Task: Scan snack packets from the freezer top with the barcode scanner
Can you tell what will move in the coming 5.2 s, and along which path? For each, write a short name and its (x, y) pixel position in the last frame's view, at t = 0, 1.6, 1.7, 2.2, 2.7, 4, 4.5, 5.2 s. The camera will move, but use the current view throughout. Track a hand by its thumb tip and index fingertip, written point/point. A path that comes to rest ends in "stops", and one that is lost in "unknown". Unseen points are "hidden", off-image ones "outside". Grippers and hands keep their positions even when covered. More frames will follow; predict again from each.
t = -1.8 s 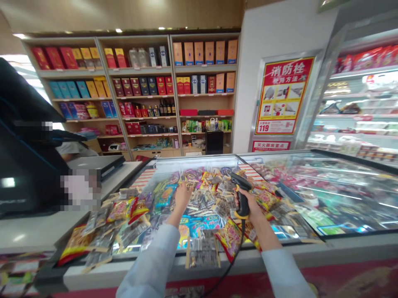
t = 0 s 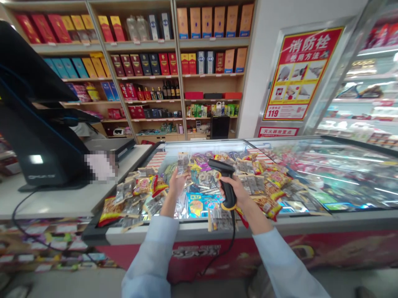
black and yellow barcode scanner: (226, 184) (216, 187) (213, 186) (180, 196) (180, 197) (226, 183) (255, 175) (267, 178)
clear packet of dark snack: (183, 165) hidden (168, 168) (132, 179) (127, 186) hidden hidden hidden
right hand: (220, 177)/(219, 179) (209, 182)/(210, 184) (206, 181)/(206, 182) (174, 190)/(175, 191) (174, 192)/(175, 192) (220, 178)/(219, 178) (251, 171)/(250, 172) (262, 173)/(260, 174)

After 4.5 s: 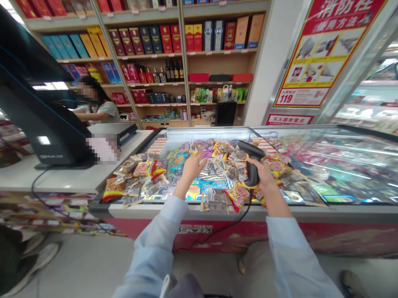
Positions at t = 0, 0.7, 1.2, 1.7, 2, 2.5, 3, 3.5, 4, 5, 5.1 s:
black and yellow barcode scanner: (251, 163) (264, 167) (262, 168) (259, 158) (222, 161) (211, 165) (213, 164) (202, 159) (166, 170) (172, 165) (180, 161)
clear packet of dark snack: hidden (219, 163) (218, 158) (196, 149) (180, 148) (180, 148) (179, 149) (136, 157) (128, 164) (131, 163) hidden
left hand: (207, 159)/(207, 154) (226, 168)/(223, 172) (222, 162)/(219, 165) (195, 148)/(192, 150) (178, 144)/(175, 148) (177, 144)/(175, 148) (177, 144)/(174, 149) (124, 151)/(124, 153) (123, 163)/(118, 161) (127, 160)/(126, 155) (139, 158)/(138, 152)
right hand: (246, 159)/(246, 160) (260, 162)/(257, 163) (258, 162)/(256, 164) (253, 154)/(251, 155) (215, 158)/(218, 163) (202, 168)/(206, 169) (204, 165)/(209, 168) (192, 154)/(197, 158) (159, 164)/(162, 167) (166, 160)/(169, 163) (175, 155)/(177, 159)

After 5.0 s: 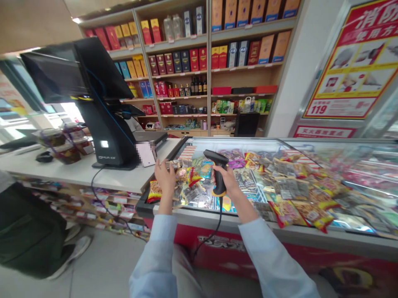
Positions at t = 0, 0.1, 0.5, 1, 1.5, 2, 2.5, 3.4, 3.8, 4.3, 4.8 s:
black and yellow barcode scanner: (218, 172) (227, 169) (256, 157) (248, 149) (289, 146) (309, 172) (301, 169) (298, 174) (297, 174) (296, 172) (295, 169)
clear packet of dark snack: hidden hidden hidden hidden hidden hidden hidden (264, 157) (262, 156) (253, 149) (228, 153)
left hand: (171, 164)/(169, 160) (182, 163)/(181, 158) (205, 164)/(206, 159) (204, 161)/(204, 157) (236, 169)/(237, 164) (261, 177)/(262, 176) (254, 162)/(251, 158) (262, 157)/(256, 156) (262, 160)/(259, 159) (247, 150)/(246, 147) (227, 152)/(224, 146)
right hand: (213, 167)/(214, 171) (223, 163)/(223, 167) (251, 152)/(250, 153) (245, 144)/(245, 147) (284, 140)/(282, 142) (304, 166)/(303, 168) (298, 164)/(296, 166) (293, 167)/(292, 169) (292, 168)/(290, 170) unknown

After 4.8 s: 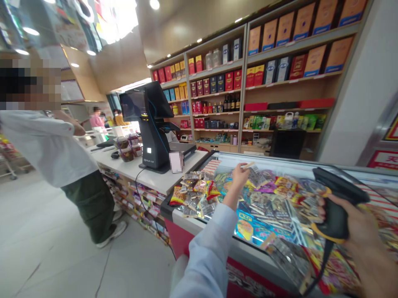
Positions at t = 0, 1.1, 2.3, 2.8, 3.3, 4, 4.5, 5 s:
black and yellow barcode scanner: (336, 205) (243, 212) (243, 214) (243, 215) (242, 211) (230, 197) stops
clear packet of dark snack: (252, 171) (210, 184) (211, 182) (208, 171) (204, 175) stops
left hand: (251, 170)/(248, 164) (208, 181)/(207, 173) (208, 179)/(206, 169) (205, 170)/(203, 161) (199, 171)/(203, 166) (200, 172)/(201, 174) (202, 172)/(201, 175) (202, 175)/(202, 177)
right hand: (322, 195)/(324, 196) (234, 205)/(237, 213) (234, 206)/(237, 213) (233, 208)/(237, 215) (232, 204)/(236, 212) (225, 190)/(226, 194) stops

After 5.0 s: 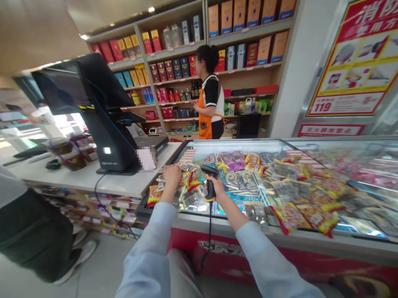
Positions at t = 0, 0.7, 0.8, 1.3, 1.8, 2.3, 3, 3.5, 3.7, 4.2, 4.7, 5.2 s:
black and yellow barcode scanner: (210, 183) (291, 194) (298, 197) (305, 197) (305, 194) (300, 193) (287, 186) (284, 183) (284, 183) (275, 175) (218, 184) (214, 189)
clear packet of dark snack with tan edges: (257, 216) (257, 216) (257, 216) (264, 203) (250, 168) (242, 163) (229, 156) (227, 155) (227, 156) (194, 153) (171, 171) (173, 170)
left hand: (178, 168)/(179, 170) (231, 188)/(232, 184) (246, 201)/(244, 190) (256, 210)/(252, 195) (244, 169)/(239, 162) (245, 168)/(233, 157) (228, 163)/(222, 153) (227, 161)/(219, 152) (227, 161)/(219, 152) (195, 156)/(185, 147) (172, 170)/(170, 167) (179, 171)/(176, 167)
right hand: (207, 177)/(208, 179) (285, 188)/(283, 188) (291, 190)/(288, 190) (299, 189)/(296, 190) (298, 186)/(295, 186) (290, 185)/(293, 191) (278, 184)/(281, 187) (277, 183)/(280, 186) (278, 183)/(281, 186) (266, 169)/(267, 173) (212, 180)/(213, 183) (210, 184)/(210, 187)

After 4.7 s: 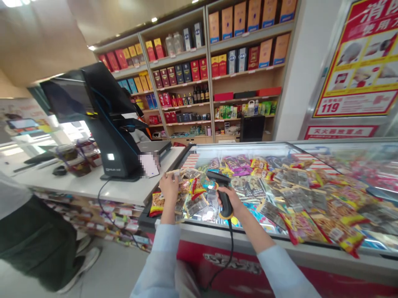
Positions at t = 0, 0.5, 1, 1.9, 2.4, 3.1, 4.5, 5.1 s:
black and yellow barcode scanner: (223, 193) (219, 197) (219, 198) (335, 187) (337, 195) (329, 199) (295, 190) (273, 193)
red and yellow snack packet: (259, 166) (259, 166) (259, 166) (259, 166) (259, 166) (259, 170) hidden (229, 164)
left hand: (175, 176)/(173, 173) (183, 178)/(180, 173) (181, 178)/(179, 174) (240, 174)/(238, 169) (266, 179)/(266, 167) (262, 183)/(262, 172) unknown
right hand: (218, 188)/(218, 191) (214, 192)/(215, 195) (213, 193)/(214, 196) (325, 180)/(322, 180) (325, 187)/(324, 189) (317, 189)/(316, 191) (286, 182)/(284, 185) (264, 185)/(264, 191)

